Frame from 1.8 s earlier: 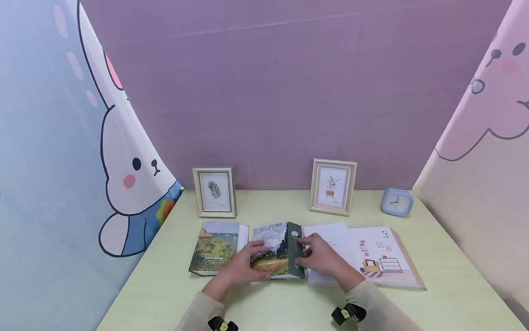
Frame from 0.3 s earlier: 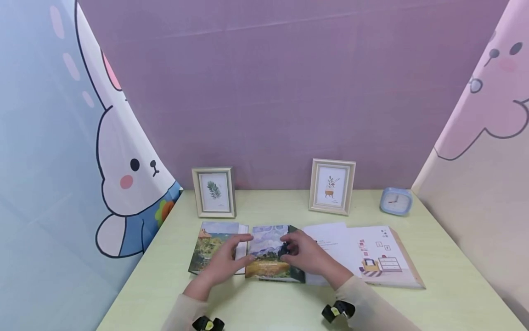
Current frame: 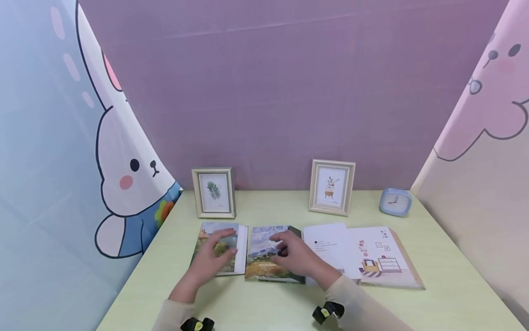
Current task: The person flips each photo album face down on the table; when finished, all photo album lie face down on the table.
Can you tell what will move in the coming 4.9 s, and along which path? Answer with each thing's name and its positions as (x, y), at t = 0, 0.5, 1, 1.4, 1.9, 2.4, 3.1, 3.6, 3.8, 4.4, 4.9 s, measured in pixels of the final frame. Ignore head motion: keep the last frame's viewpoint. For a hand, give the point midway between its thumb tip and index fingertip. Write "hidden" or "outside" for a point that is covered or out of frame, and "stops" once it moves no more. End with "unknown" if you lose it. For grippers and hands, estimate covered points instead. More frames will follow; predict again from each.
left hand: (234, 241) (208, 238) (197, 237) (195, 238) (196, 242) (198, 244) (196, 240) (196, 235) stops
right hand: (267, 249) (255, 251) (245, 252) (235, 255) (227, 260) (227, 264) (227, 265) (225, 261) (225, 260) (221, 256) (218, 253)

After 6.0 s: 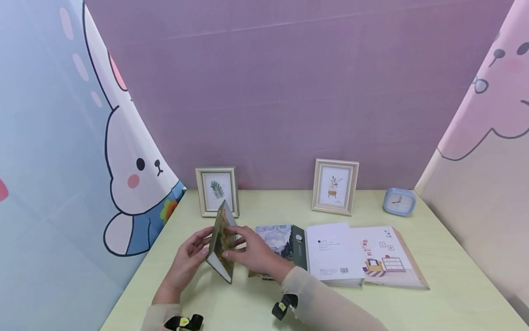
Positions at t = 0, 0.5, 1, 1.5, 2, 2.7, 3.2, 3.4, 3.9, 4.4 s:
left hand: (207, 237) (211, 237) (214, 238) (216, 240) (219, 243) (219, 247) (219, 247) (219, 248) stops
right hand: (222, 240) (222, 236) (226, 235) (230, 234) (235, 234) (239, 236) (240, 239) (241, 241) (242, 246) (241, 250)

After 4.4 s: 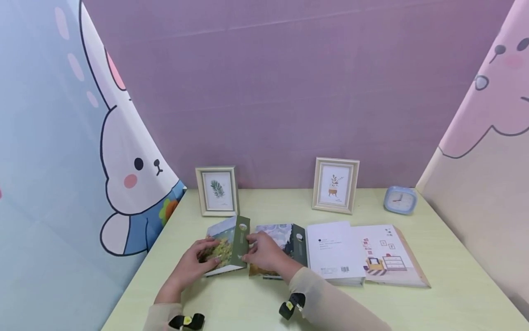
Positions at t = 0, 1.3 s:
right hand: (242, 249) (239, 259)

